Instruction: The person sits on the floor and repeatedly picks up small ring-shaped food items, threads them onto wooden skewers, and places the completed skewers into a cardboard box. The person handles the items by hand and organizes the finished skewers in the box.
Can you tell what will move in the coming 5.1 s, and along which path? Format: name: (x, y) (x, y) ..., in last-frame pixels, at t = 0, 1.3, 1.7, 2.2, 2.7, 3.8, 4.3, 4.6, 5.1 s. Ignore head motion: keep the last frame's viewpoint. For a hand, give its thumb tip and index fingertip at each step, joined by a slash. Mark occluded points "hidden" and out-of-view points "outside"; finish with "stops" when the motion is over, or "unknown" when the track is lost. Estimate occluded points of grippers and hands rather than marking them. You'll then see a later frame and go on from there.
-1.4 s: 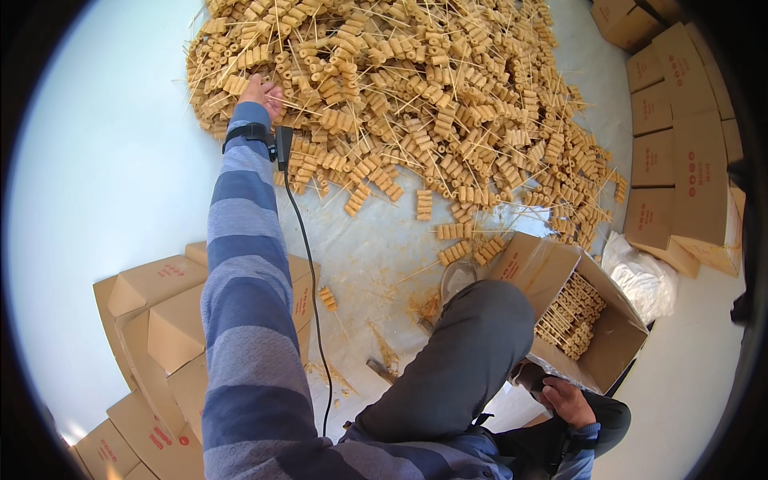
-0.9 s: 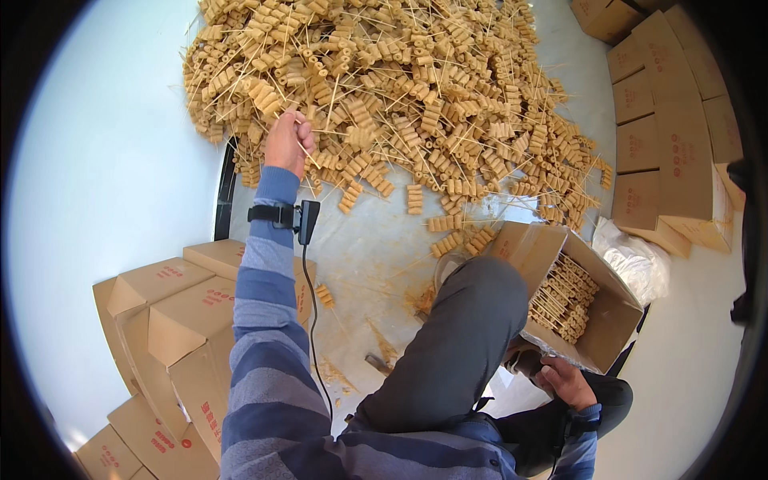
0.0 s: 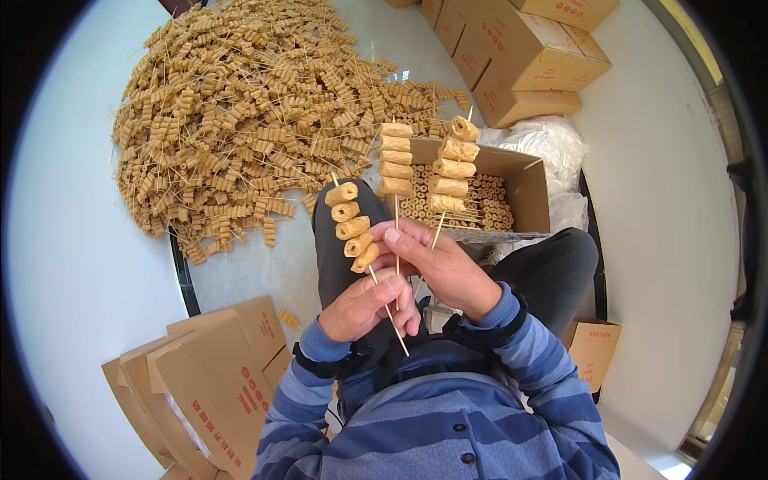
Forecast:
bunch of skewers with tan food rolls: (406, 182) (496, 180) (470, 176) (459, 176) (453, 178) (410, 229) (431, 230) (435, 230) (437, 234)
left hand: (390, 274)/(400, 309) (262, 246)/(265, 243) (245, 253)/(239, 255) (241, 260)/(232, 259) (243, 238)/(248, 242) (428, 311)/(445, 309) (406, 275)/(421, 261) (423, 280)/(439, 267) (382, 263)/(391, 228)
right hand: (396, 228)/(372, 238) (492, 228)/(481, 235) (477, 219)/(466, 228) (468, 217)/(459, 228) (461, 219)/(453, 230) (423, 282)/(407, 300) (446, 289)/(425, 301) stops

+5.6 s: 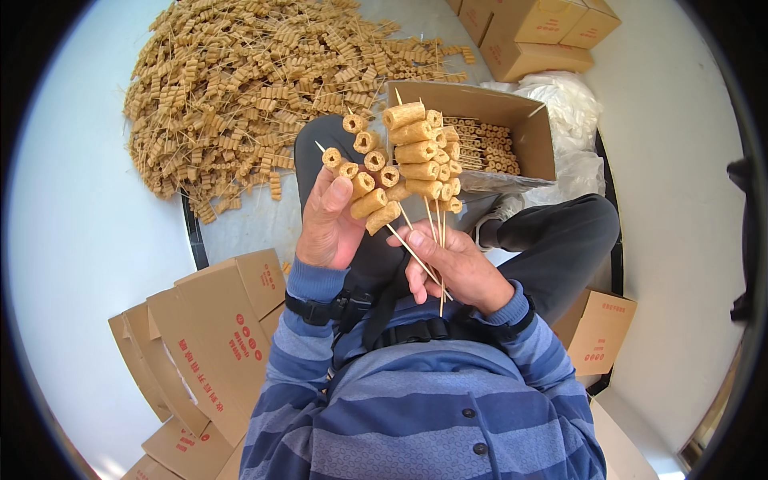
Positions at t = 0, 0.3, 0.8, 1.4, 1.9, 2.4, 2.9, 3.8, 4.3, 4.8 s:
bunch of skewers with tan food rolls: (401, 162) (397, 162) (393, 173) (414, 165) (413, 174) (452, 199) (458, 193) (424, 177) (413, 189) (403, 197)
left hand: (339, 180)/(360, 156) (322, 170)/(346, 152) (315, 165)/(339, 140) (369, 180)/(360, 136) (384, 200)/(360, 138) (407, 237)/(401, 196) (397, 189)/(412, 176) (321, 149)/(387, 136) (330, 158)/(390, 140) (325, 165)/(415, 147)
right hand: (414, 231)/(391, 246) (418, 230)/(396, 246) (420, 242)/(399, 261) (426, 220)/(406, 233) (432, 229)/(409, 217) (459, 250)/(439, 236) (440, 266)/(430, 231) (465, 236)/(420, 265) (451, 251)/(413, 279) (441, 260)/(404, 290)

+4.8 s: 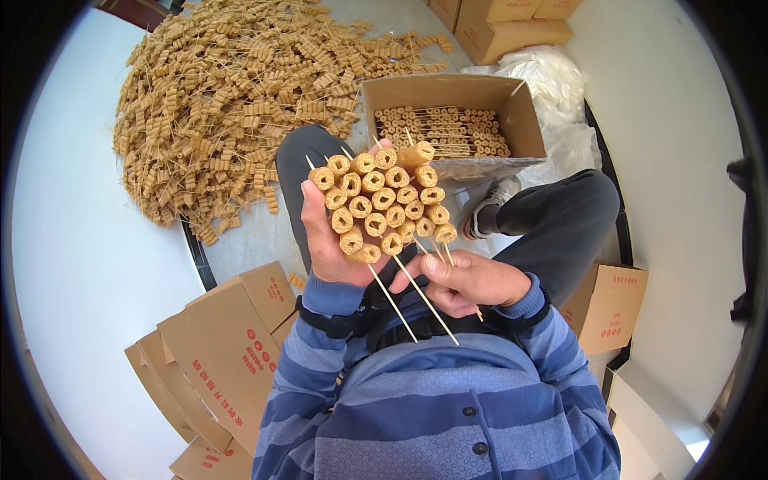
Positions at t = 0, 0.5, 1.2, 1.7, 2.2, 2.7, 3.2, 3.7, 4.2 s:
bunch of skewers with tan food rolls: (380, 198) (380, 200) (384, 182) (390, 175) (406, 163) (440, 136) (461, 131) stops
left hand: (297, 179)/(387, 145) (298, 184)/(392, 145) (340, 170)/(382, 137) (368, 180)/(395, 138) (417, 194)/(409, 146) (461, 161)/(440, 132) (476, 145)/(471, 136) (480, 144)/(463, 129) (481, 149)/(458, 127)
right hand: (426, 256)/(397, 290) (418, 270)/(401, 250) (376, 242)/(404, 159) (392, 226)/(424, 147) (424, 210)/(437, 149) (463, 176)/(470, 131) (472, 169)/(488, 126) (491, 165)/(489, 132) (493, 162)/(490, 130)

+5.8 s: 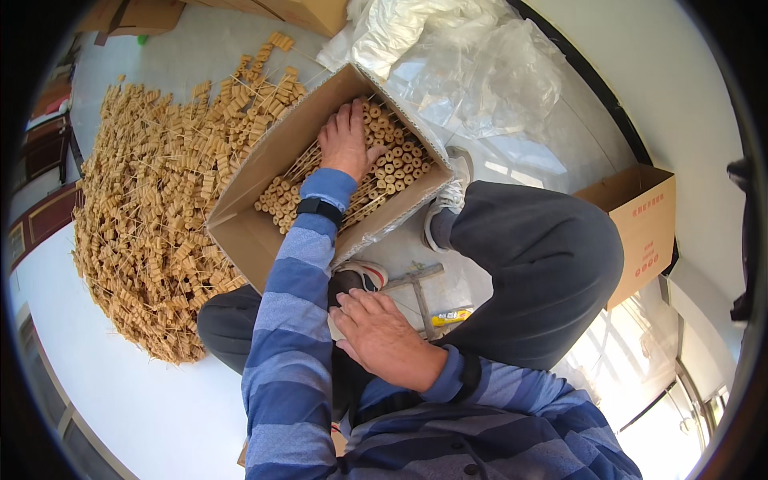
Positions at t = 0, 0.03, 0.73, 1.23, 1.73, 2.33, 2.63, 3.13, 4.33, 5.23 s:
bunch of skewers with tan food rolls: hidden hidden hidden hidden hidden hidden hidden hidden (163, 318) (144, 309)
left hand: (381, 148)/(356, 101) (381, 148)/(357, 101) (382, 150)/(365, 115) (363, 177)/(374, 148) (326, 157)/(321, 143) (354, 133)/(335, 117) (200, 258)/(203, 212) (235, 344)/(238, 334) (166, 319)/(177, 316) (160, 315)/(164, 311)
right hand: (342, 342)/(336, 309) (342, 343)/(336, 311) (346, 346)/(340, 317) (346, 351)/(339, 323) (347, 348)/(343, 323) (354, 339)/(353, 322) (359, 330)/(356, 305) (353, 325)/(352, 304) (371, 301)/(375, 285) (360, 312)/(363, 292)

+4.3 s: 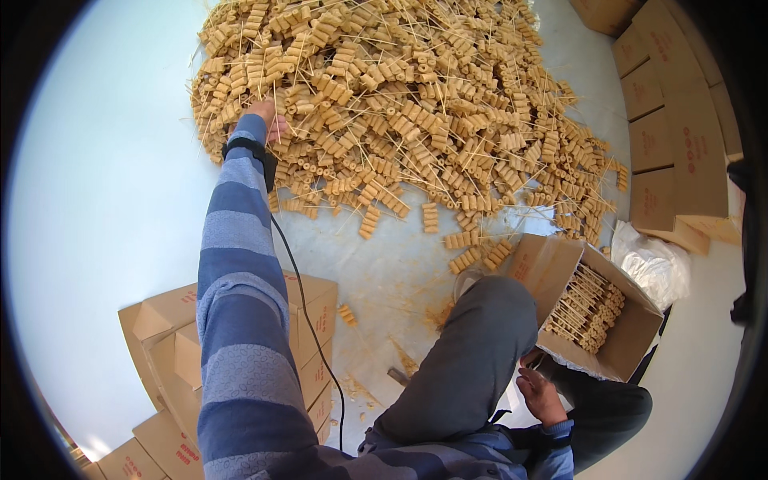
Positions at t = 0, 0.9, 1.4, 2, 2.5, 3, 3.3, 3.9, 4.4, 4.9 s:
bunch of skewers with tan food rolls: (269, 89) (362, 77) (609, 321) (623, 357) (628, 376) (625, 343) (615, 320) (587, 298) (589, 313) (602, 345)
left hand: (271, 94)/(279, 110) (362, 116)/(370, 123) (547, 390)/(565, 355) (548, 427)/(567, 383) (546, 420)/(560, 392) (308, 170)/(308, 167) (270, 119)/(274, 128) (274, 110)/(281, 115) (311, 94)/(315, 99) (526, 373)/(528, 360)
right hand: (519, 381)/(522, 372) (522, 386)/(526, 372) (558, 406)/(539, 377) (585, 397)/(564, 383) (574, 411)/(549, 410) (589, 372)/(572, 371) (585, 355)/(567, 357) (564, 339)/(546, 344) (560, 353)/(543, 354) (569, 385)/(542, 378)

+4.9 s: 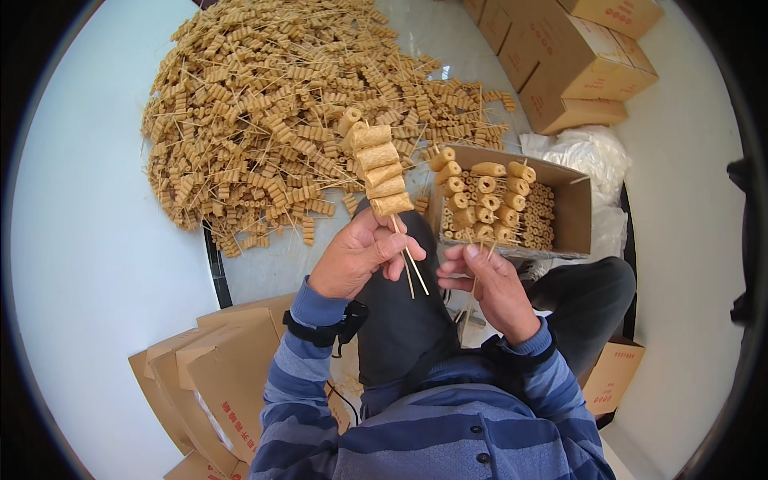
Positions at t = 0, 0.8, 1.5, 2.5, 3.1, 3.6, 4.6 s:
bunch of skewers with tan food rolls: (482, 198) (505, 232) (506, 256) (506, 275) (493, 293) (487, 298) (481, 299)
left hand: (399, 234)/(401, 228) (495, 293)/(488, 271) (461, 268)/(467, 217) (443, 269)/(474, 225) (452, 290)/(487, 244) (456, 293)/(497, 255) (443, 286)/(486, 258)
right hand: (475, 245)/(449, 253) (500, 300)/(480, 305) (510, 312)/(497, 320) (520, 328)/(490, 339) (510, 328)/(475, 336) (502, 331)/(470, 344) (507, 334)/(480, 351)

